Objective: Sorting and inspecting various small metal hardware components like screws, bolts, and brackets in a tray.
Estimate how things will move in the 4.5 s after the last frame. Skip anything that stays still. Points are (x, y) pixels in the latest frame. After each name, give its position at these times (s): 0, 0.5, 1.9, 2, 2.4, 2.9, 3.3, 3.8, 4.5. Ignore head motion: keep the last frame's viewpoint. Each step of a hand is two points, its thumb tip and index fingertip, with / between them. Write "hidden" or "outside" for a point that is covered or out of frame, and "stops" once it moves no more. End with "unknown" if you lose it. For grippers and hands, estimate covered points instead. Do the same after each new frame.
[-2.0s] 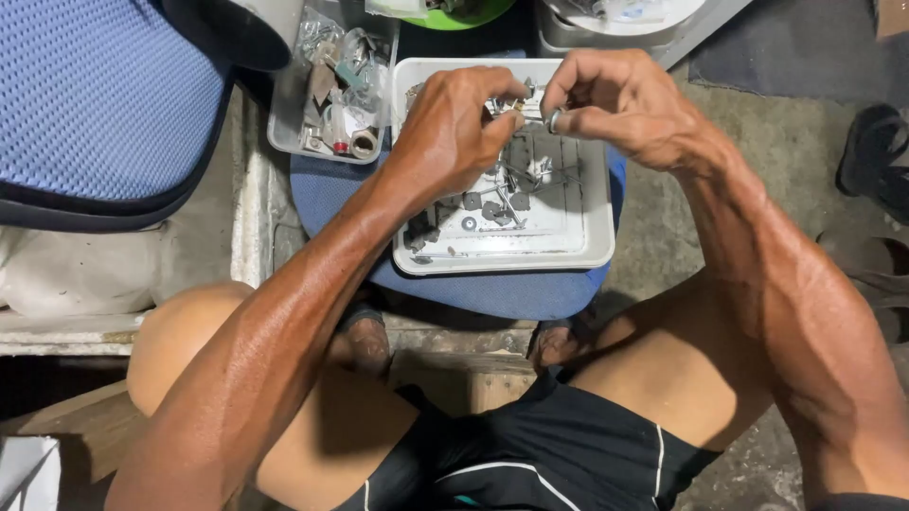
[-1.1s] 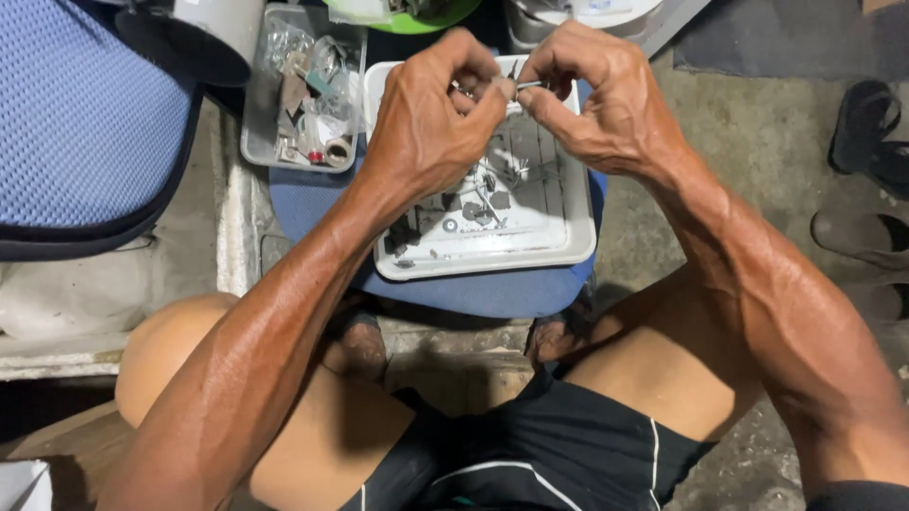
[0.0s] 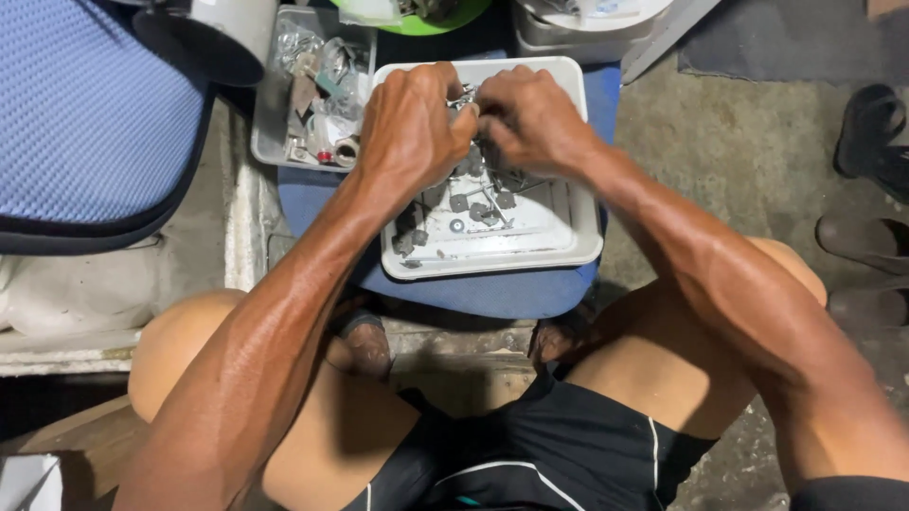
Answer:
silver roofing nail: hidden (508, 91) (527, 96) (539, 82) hidden hidden hidden hidden hidden
left hand: (461, 110)/(455, 101) (481, 115)/(480, 124) (509, 110)/(493, 105) (492, 115)/(479, 109) (472, 103)/(462, 117) (462, 116)/(454, 126) (473, 119)/(463, 119) (497, 105)/(491, 109) (493, 87)/(499, 99)
right hand: (490, 121)/(485, 122) (526, 83)/(523, 71) (519, 100)/(528, 90) (537, 91)/(546, 78) (535, 111)/(503, 85) (520, 106)/(507, 98) (532, 128)/(524, 109) (544, 97)/(541, 79) (525, 78)/(529, 79)

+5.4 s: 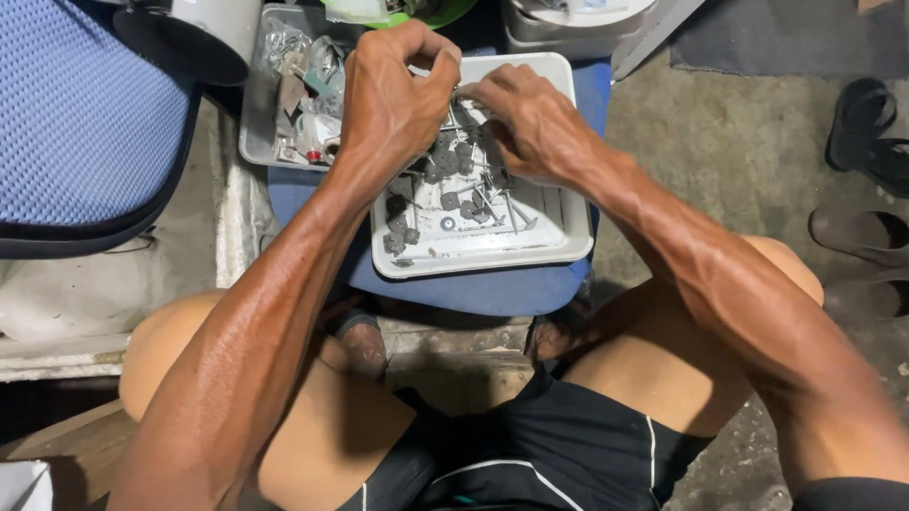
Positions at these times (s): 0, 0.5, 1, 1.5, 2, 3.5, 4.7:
silver roofing nail: hidden hidden (495, 85) (500, 71) (510, 126) hidden hidden
left hand: (449, 50)/(457, 69) (442, 73)/(444, 58) (465, 83)/(464, 98) (489, 54)/(486, 69) (470, 110)/(447, 95) (488, 96)/(468, 86) (441, 86)/(427, 86)
right hand: (505, 128)/(468, 91) (486, 103)/(481, 101) (513, 83)/(515, 73) (513, 66)/(514, 68) (534, 114)/(536, 120) (505, 91)/(509, 94) (491, 90)/(473, 89)

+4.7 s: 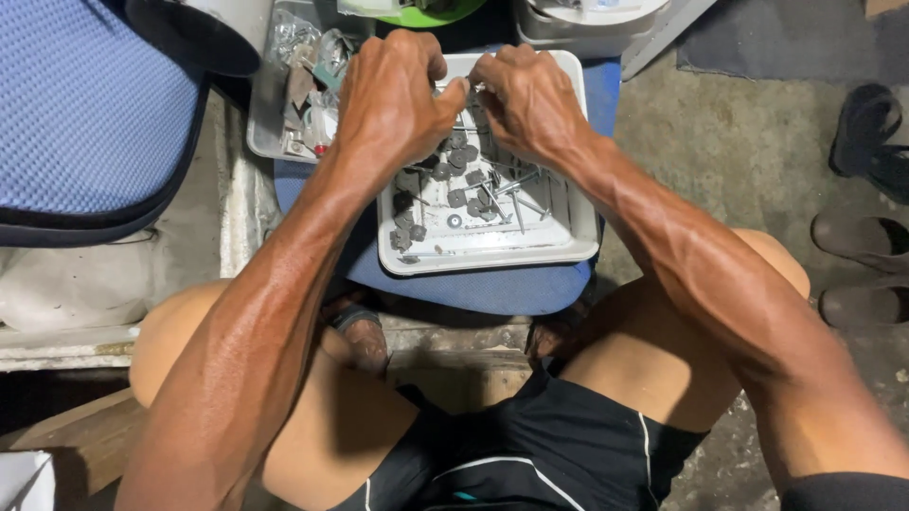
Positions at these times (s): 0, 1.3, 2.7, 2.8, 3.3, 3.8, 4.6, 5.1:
silver roofing nail: hidden (505, 51) (497, 83) hidden hidden hidden hidden hidden
left hand: (454, 81)/(440, 81) (485, 39)/(495, 40) (461, 95)/(458, 105) (462, 81)/(457, 109) (441, 81)/(442, 73) (405, 116)/(421, 105) (490, 100)/(482, 91) (495, 100)/(484, 113)
right hand: (502, 86)/(485, 85) (523, 52)/(522, 62) (517, 80)/(521, 72) (502, 97)/(506, 99) (481, 109)/(486, 104) (506, 127)/(511, 121) (508, 87)/(508, 80) (521, 93)/(525, 86)

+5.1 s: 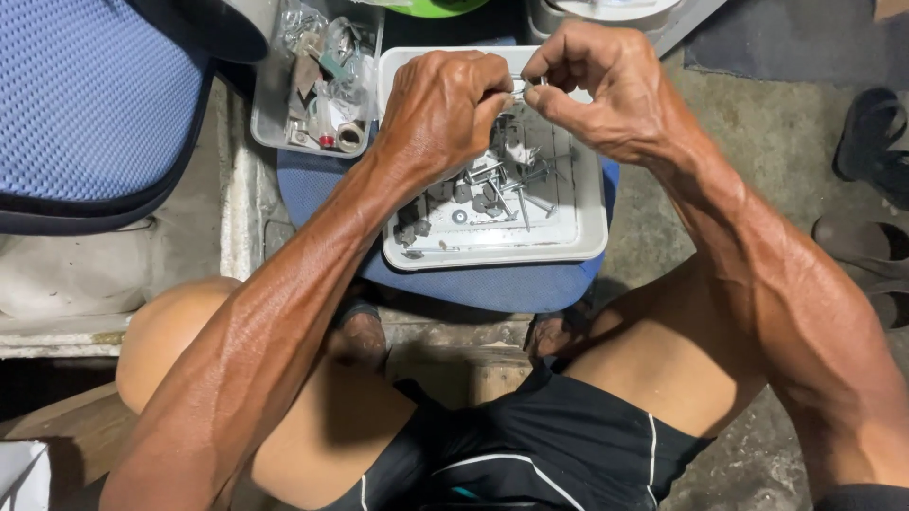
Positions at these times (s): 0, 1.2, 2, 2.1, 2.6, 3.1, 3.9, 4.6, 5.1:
silver roofing nail: hidden hidden hidden hidden hidden (518, 90) (523, 79) (519, 109) hidden
left hand: (502, 95)/(491, 108) (518, 95)/(492, 96) (411, 110)/(418, 126) (411, 115)/(424, 112) (443, 93)/(447, 114) (505, 87)/(511, 96) (516, 92)/(518, 59) (528, 122)/(519, 93) (467, 124)/(461, 116)
right hand: (530, 89)/(534, 82) (542, 71)/(559, 65) (545, 122)/(530, 76) (545, 117)/(524, 73) (523, 115)/(506, 109) (534, 91)/(538, 77) (524, 86)/(536, 80) (539, 99)/(539, 104) (510, 169)/(508, 154)

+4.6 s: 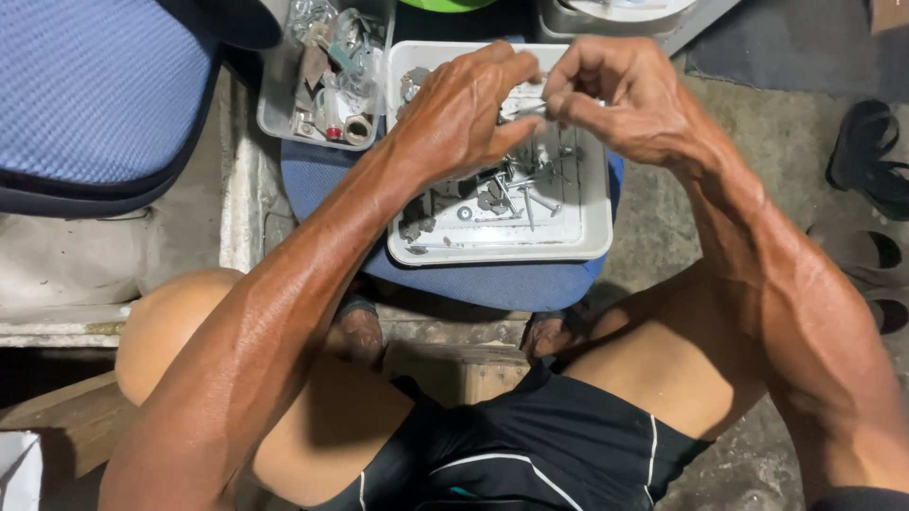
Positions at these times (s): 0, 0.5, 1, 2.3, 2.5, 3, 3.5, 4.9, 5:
silver roofing nail: hidden hidden (500, 129) (548, 100) (546, 101) hidden hidden hidden hidden
silver roofing nail: hidden hidden hidden hidden hidden hidden hidden (620, 103) (589, 119)
left hand: (538, 121)/(530, 92) (475, 121)/(470, 114) (484, 133)/(474, 125) (547, 99)/(526, 98) (508, 87)/(510, 94) (488, 4)/(489, 23) (472, 94)/(482, 107) (495, 121)/(502, 140) (511, 116)/(516, 121)
right hand: (552, 98)/(552, 103) (518, 168)/(516, 153) (517, 164)/(521, 156) (551, 95)/(563, 98) (574, 97)/(580, 104) (490, 154)/(495, 146) (513, 138)/(514, 140) (631, 96)/(638, 81) (606, 112)/(614, 103)

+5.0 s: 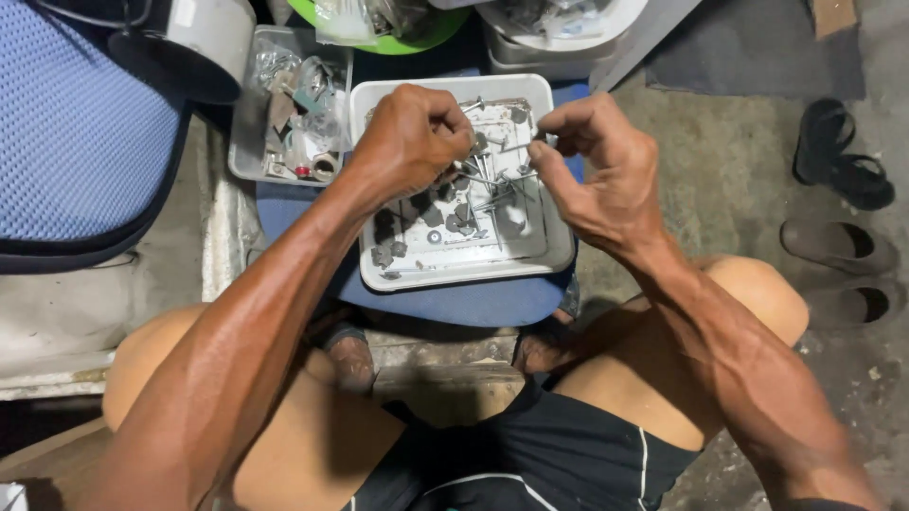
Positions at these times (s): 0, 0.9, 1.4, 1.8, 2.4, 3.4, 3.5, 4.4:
silver roofing nail: (528, 143) (489, 128) (467, 153) hidden hidden hidden hidden hidden
silver roofing nail: hidden hidden hidden hidden (504, 144) (508, 125) (527, 119) hidden
left hand: (464, 144)/(467, 148) (474, 125)/(479, 125) (462, 150)/(462, 157) (421, 137)/(422, 150) (462, 162)/(474, 158) (482, 134)/(474, 135) (470, 139)/(452, 145) (452, 221)/(455, 217)
right hand: (543, 136)/(549, 127) (485, 131)/(496, 136) (471, 155)/(471, 157) (464, 238)/(454, 227) (509, 147)/(502, 124) (547, 122)/(532, 112) (554, 111)/(559, 111) (468, 157)/(476, 142)

